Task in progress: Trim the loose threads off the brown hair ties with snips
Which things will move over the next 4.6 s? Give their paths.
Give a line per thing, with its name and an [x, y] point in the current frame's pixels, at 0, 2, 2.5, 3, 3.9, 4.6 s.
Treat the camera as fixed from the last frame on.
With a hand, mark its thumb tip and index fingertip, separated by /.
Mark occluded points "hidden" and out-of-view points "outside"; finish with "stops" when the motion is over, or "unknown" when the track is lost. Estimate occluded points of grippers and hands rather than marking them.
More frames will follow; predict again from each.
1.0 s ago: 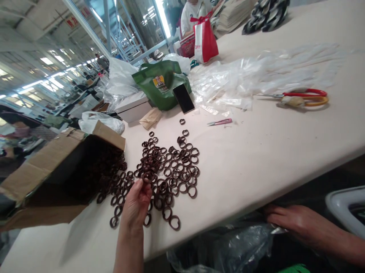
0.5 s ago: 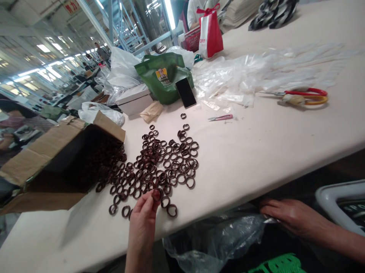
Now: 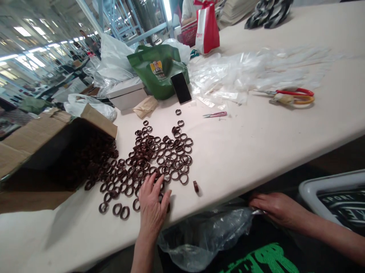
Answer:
pink thread snips: [259, 212] [243, 141] stops
brown hair tie: hidden hidden hidden hidden [175, 231] [186, 230]
right hand: [259, 205]/[251, 208] [236, 143]/[232, 138] [172, 182]/[170, 181] [151, 186]/[154, 183] [178, 226]/[171, 226] [188, 226]/[178, 217]

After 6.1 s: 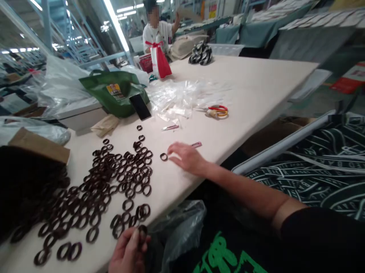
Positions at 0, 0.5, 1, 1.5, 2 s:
pink thread snips: [194, 146] [191, 145] [170, 216] [169, 219] [171, 221]
brown hair tie: [142, 231] [144, 237] [153, 237] [155, 236] [156, 235]
left hand: [138, 232]/[136, 235] [140, 234]/[140, 238] [149, 235]/[148, 241] [150, 234]/[149, 240] [152, 234]/[151, 241]
right hand: [172, 162]/[170, 158] [191, 146]/[192, 148] [175, 219]/[174, 221] [173, 219]/[172, 229] [172, 228]/[179, 229]

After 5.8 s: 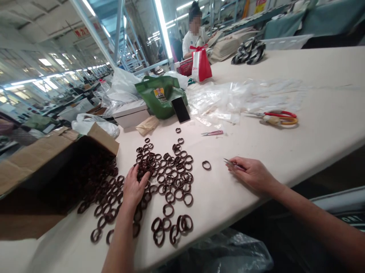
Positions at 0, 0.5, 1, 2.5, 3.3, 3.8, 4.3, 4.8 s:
pink thread snips: [234, 165] [237, 166] [236, 165] [242, 162] [219, 181] [199, 200] [209, 188] [206, 192]
brown hair tie: hidden hidden hidden hidden [164, 180] [184, 198] [200, 202] [198, 208]
pile of brown hair ties: [149, 180] [156, 184] [158, 187] [159, 191] stops
left hand: [148, 173]/[141, 165] [185, 185]/[184, 170] [164, 206]/[167, 194] [150, 173]/[150, 177] [169, 177]/[164, 178] [185, 192]/[186, 192] [195, 210]/[194, 204] [197, 209]/[197, 220]
right hand: [231, 167]/[228, 169] [235, 169]/[229, 168] [235, 168]/[229, 169] [234, 163]/[231, 165] [212, 185]/[206, 181] [192, 210]/[195, 206] [209, 208]/[210, 208] [200, 207]/[203, 212]

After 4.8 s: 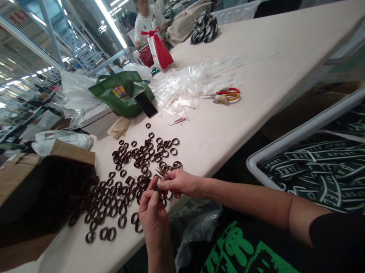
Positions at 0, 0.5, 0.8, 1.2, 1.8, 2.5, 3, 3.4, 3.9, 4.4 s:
pink thread snips: [164, 175] [167, 177] [172, 170] [174, 184] [174, 191] [176, 192] [175, 183] [180, 191] [167, 242] [188, 215]
brown hair tie: [157, 189] [164, 194] [167, 200] [166, 201] [172, 200] [175, 201] [173, 204] [165, 232] hidden hidden
left hand: [156, 190]/[158, 198] [164, 192]/[164, 198] [164, 195]/[164, 205] [163, 196]/[163, 205] [171, 197]/[169, 206] [175, 198]/[171, 206] [173, 201]/[172, 207] [162, 231]/[165, 228] unknown
right hand: [156, 188]/[163, 191] [161, 193]/[163, 192] [165, 182]/[169, 181] [176, 187]/[183, 191] [176, 194]/[184, 197] [177, 195]/[186, 197] [178, 185]/[186, 189] [174, 206]/[177, 202] [170, 241]/[169, 237] [183, 220]/[183, 222]

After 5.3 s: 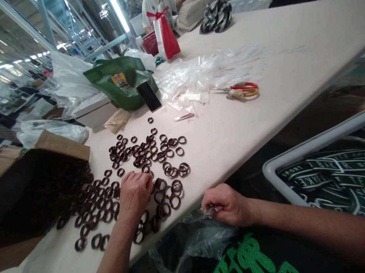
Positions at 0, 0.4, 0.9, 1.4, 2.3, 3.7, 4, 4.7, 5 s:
pink thread snips: [212, 209] [210, 194] [204, 186] [184, 163] [188, 176] [183, 189] [187, 187] stops
brown hair tie: hidden [145, 191] [149, 185] [175, 181] [164, 190] [168, 192] [170, 193] [175, 192] [176, 193]
left hand: [150, 178]/[151, 183] [151, 186]/[150, 187] [156, 180]/[156, 180] [175, 190]/[174, 186] [168, 197]/[162, 196] [174, 200]/[168, 199] [175, 201]/[169, 200] [179, 200]/[176, 197] [178, 201]/[176, 199]
right hand: [208, 211]/[207, 215] [204, 198]/[204, 200] [194, 191]/[196, 193] [174, 179]/[177, 174] [187, 179]/[191, 186] [182, 195]/[191, 195] [186, 192]/[195, 194] [186, 194]/[194, 194] [186, 189]/[192, 192]

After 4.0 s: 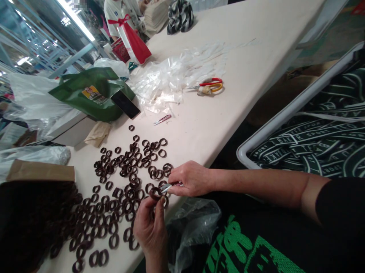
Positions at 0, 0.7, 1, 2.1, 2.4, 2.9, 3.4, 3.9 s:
pink thread snips: [169, 186] [170, 186] [168, 185] [175, 153] [177, 151] [180, 152] [166, 182] [166, 181]
brown hair tie: hidden hidden hidden hidden hidden [145, 202] [153, 196] [161, 201]
left hand: [161, 200]/[157, 201] [164, 199]/[161, 197] [163, 200]/[161, 199] [180, 238]/[185, 240] [170, 250]/[175, 246] [147, 197]/[147, 199] [155, 201]/[151, 201] [161, 207]/[155, 203]
right hand: [169, 191]/[178, 190] [168, 192]/[177, 190] [168, 188]/[175, 188] [174, 155]/[177, 160] [176, 154]/[179, 158] [177, 156]/[179, 158] [157, 190]/[161, 188] [157, 195]/[158, 193]

